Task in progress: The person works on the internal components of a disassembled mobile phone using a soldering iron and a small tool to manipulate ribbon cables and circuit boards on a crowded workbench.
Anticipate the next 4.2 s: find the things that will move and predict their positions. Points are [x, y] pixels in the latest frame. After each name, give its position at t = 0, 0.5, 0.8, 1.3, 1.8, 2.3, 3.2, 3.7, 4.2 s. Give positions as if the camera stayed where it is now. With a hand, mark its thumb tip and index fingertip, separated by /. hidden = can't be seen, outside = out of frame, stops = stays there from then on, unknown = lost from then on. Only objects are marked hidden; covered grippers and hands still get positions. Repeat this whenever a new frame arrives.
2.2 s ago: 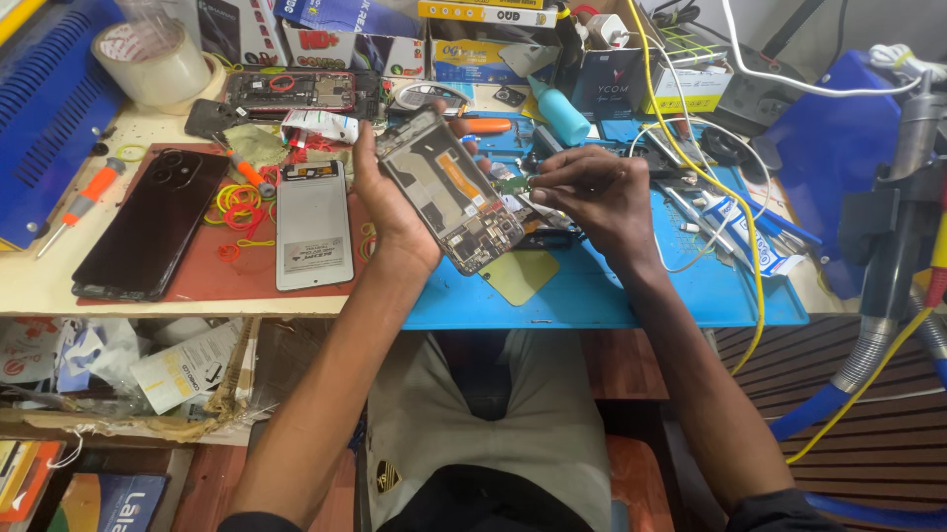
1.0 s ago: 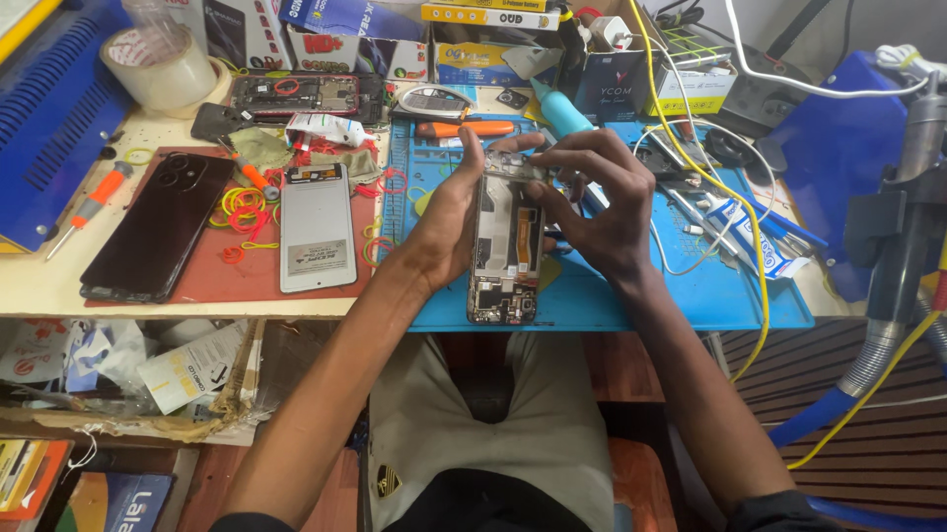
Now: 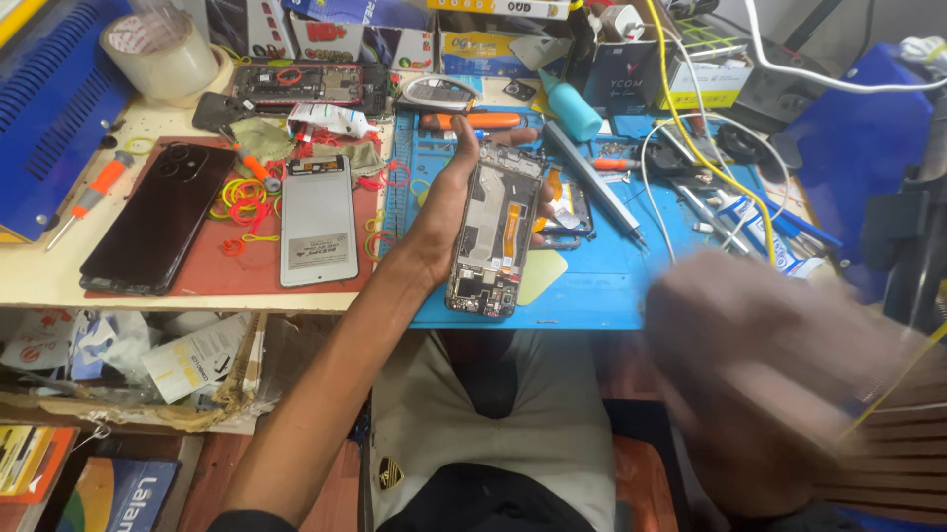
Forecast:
disassembled phone chassis with orange ribbon cable: [494, 232] [494, 230] [493, 232] [486, 214] [488, 216] [490, 227] [493, 239] [503, 238] [520, 246]
slim silver metal tool: [716, 223] [716, 223] [716, 223] [719, 190] [721, 177] [580, 173] [629, 113] [690, 86] [663, 133]
left hand: [457, 122]/[535, 134] [454, 123]/[535, 137] [456, 121]/[539, 137] [421, 113]/[510, 126] [428, 110]/[512, 127] [448, 112]/[522, 139] [455, 115]/[545, 148] [494, 138]/[551, 176] [546, 203]/[566, 167]
right hand: [586, 281]/[579, 266] [548, 423]/[538, 396] [570, 379]/[564, 344] [681, 211]/[711, 189] [752, 168]/[747, 152] [589, 186]/[576, 162] [719, 89]/[587, 110] [673, 95]/[645, 89] [585, 160]/[611, 138]

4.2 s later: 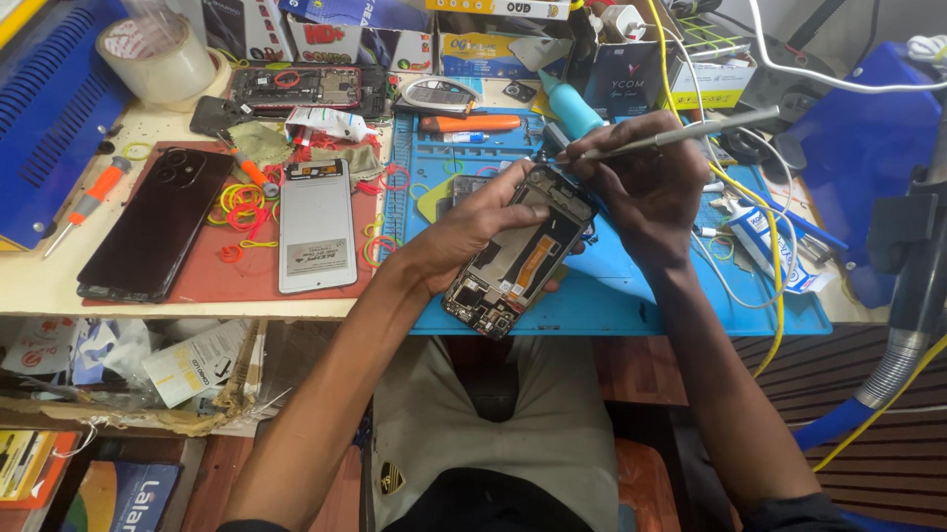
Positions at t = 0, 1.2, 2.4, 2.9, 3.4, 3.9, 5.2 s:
slim silver metal tool: [666, 137] [650, 137] [644, 137] [635, 140] stops
left hand: [545, 208]/[565, 170] [547, 214]/[564, 178] [549, 214]/[563, 176] [550, 215]/[566, 171] [551, 217]/[569, 174] [548, 217]/[567, 171] [535, 229]/[563, 185]

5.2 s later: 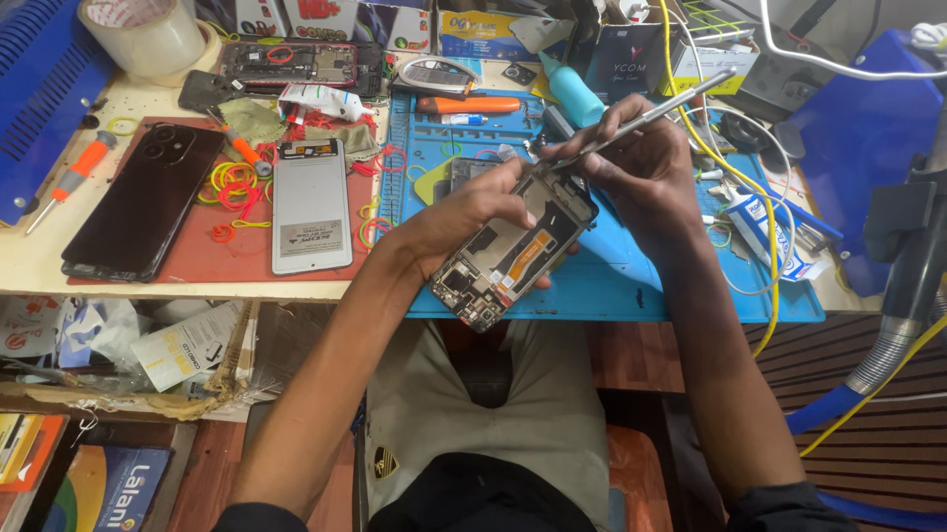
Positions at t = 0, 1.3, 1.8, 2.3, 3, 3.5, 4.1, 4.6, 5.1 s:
disassembled phone chassis with orange ribbon cable: [515, 247] [489, 113] [463, 122] [452, 116] [449, 117] [452, 116] stops
slim silver metal tool: [633, 124] [678, 124] [647, 146] [641, 157] [630, 143] [621, 143] [633, 151] [633, 144] [634, 143]
left hand: [535, 215]/[563, 171] [493, 141]/[482, 98] [520, 159]/[501, 95] [517, 168]/[508, 120] [516, 172]/[506, 129] [519, 171]/[507, 120] [517, 173]/[502, 118] [518, 176]/[504, 123] [518, 176]/[507, 128]
right hand: [585, 164]/[607, 137] [603, 121]/[625, 113] [566, 152]/[585, 139] [557, 166]/[578, 151] [563, 167]/[582, 149] [567, 167]/[585, 147] [557, 172]/[583, 150] stops

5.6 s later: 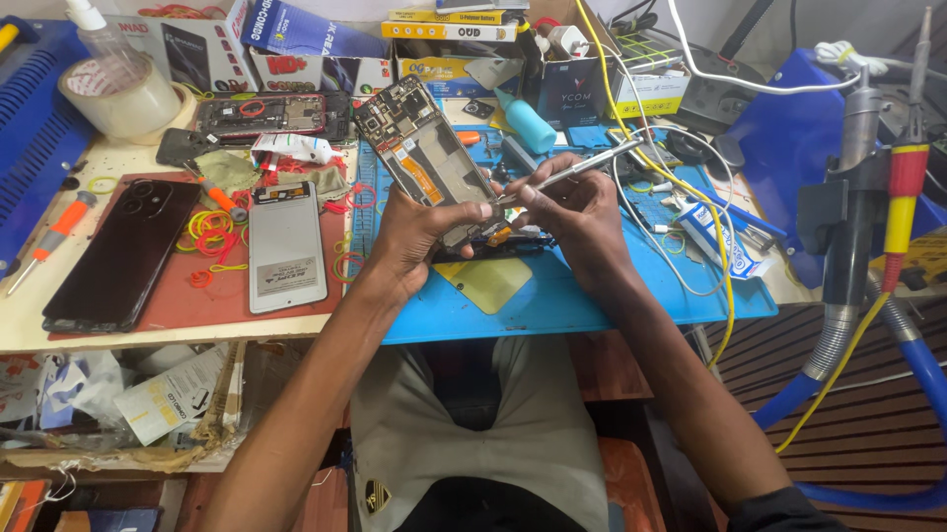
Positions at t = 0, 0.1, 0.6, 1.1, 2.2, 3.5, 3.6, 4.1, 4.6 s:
disassembled phone chassis with orange ribbon cable: [428, 163] [428, 162] [429, 161] [428, 158] [457, 99] [461, 127] [460, 126] [458, 130] [460, 136]
slim silver metal tool: [571, 171] [571, 171] [578, 169] [569, 169] [597, 104] [588, 138] [588, 137] [587, 135] [578, 134]
left hand: [486, 212]/[477, 169] [487, 214]/[476, 169] [488, 213]/[480, 171] [485, 212]/[475, 169] [510, 154]/[504, 124] [508, 189]/[512, 142] [508, 189]/[511, 142] [505, 192]/[511, 149] [505, 192]/[510, 151]
right hand: [528, 191]/[538, 179] [528, 191]/[540, 180] [524, 195]/[538, 180] [517, 197]/[529, 185] [542, 132]/[551, 121] [528, 171]/[542, 157] [528, 168]/[542, 156] [526, 170]/[540, 158] [524, 171]/[536, 161]

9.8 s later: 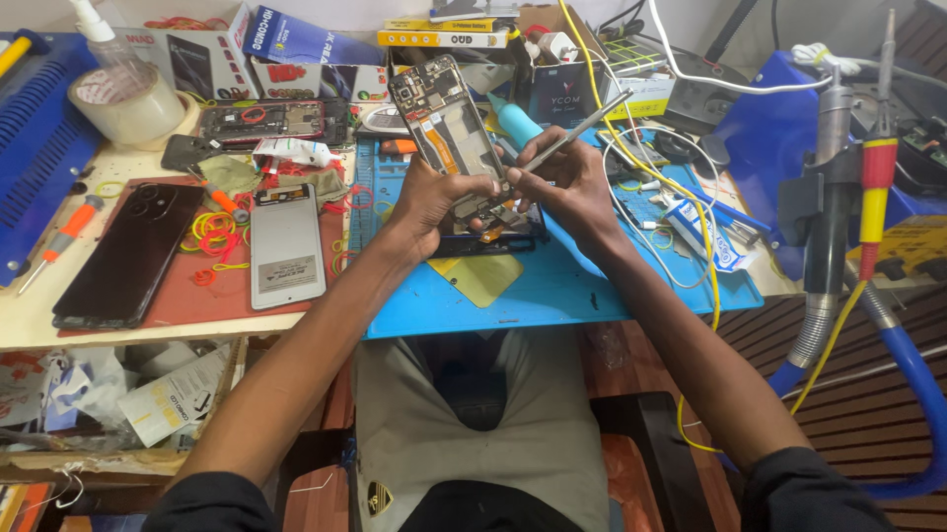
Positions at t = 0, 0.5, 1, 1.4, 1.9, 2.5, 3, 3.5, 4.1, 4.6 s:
disassembled phone chassis with orange ribbon cable: [448, 136] [450, 138] [449, 136] [448, 139] [449, 143] [449, 137] [453, 152] [461, 158] [459, 173] [456, 179]
slim silver metal tool: [571, 134] [572, 136] [571, 136] [569, 137] [568, 136] [562, 143] [565, 142] [559, 170] [561, 183] [571, 216]
left hand: [494, 187]/[493, 151] [494, 190]/[493, 153] [492, 190]/[491, 151] [493, 189]/[492, 152] [492, 190]/[494, 156] [492, 189]/[490, 155] [464, 134]/[493, 147] [459, 152]/[500, 148] [428, 128]/[481, 130] [413, 115]/[462, 100]
right hand: [512, 177]/[526, 163] [511, 179]/[526, 166] [511, 178]/[523, 165] [510, 179]/[524, 166] [511, 177]/[523, 164] [503, 189]/[520, 171] [503, 190]/[518, 173] [497, 217]/[514, 200] [500, 232]/[511, 215] [497, 239]/[511, 227]

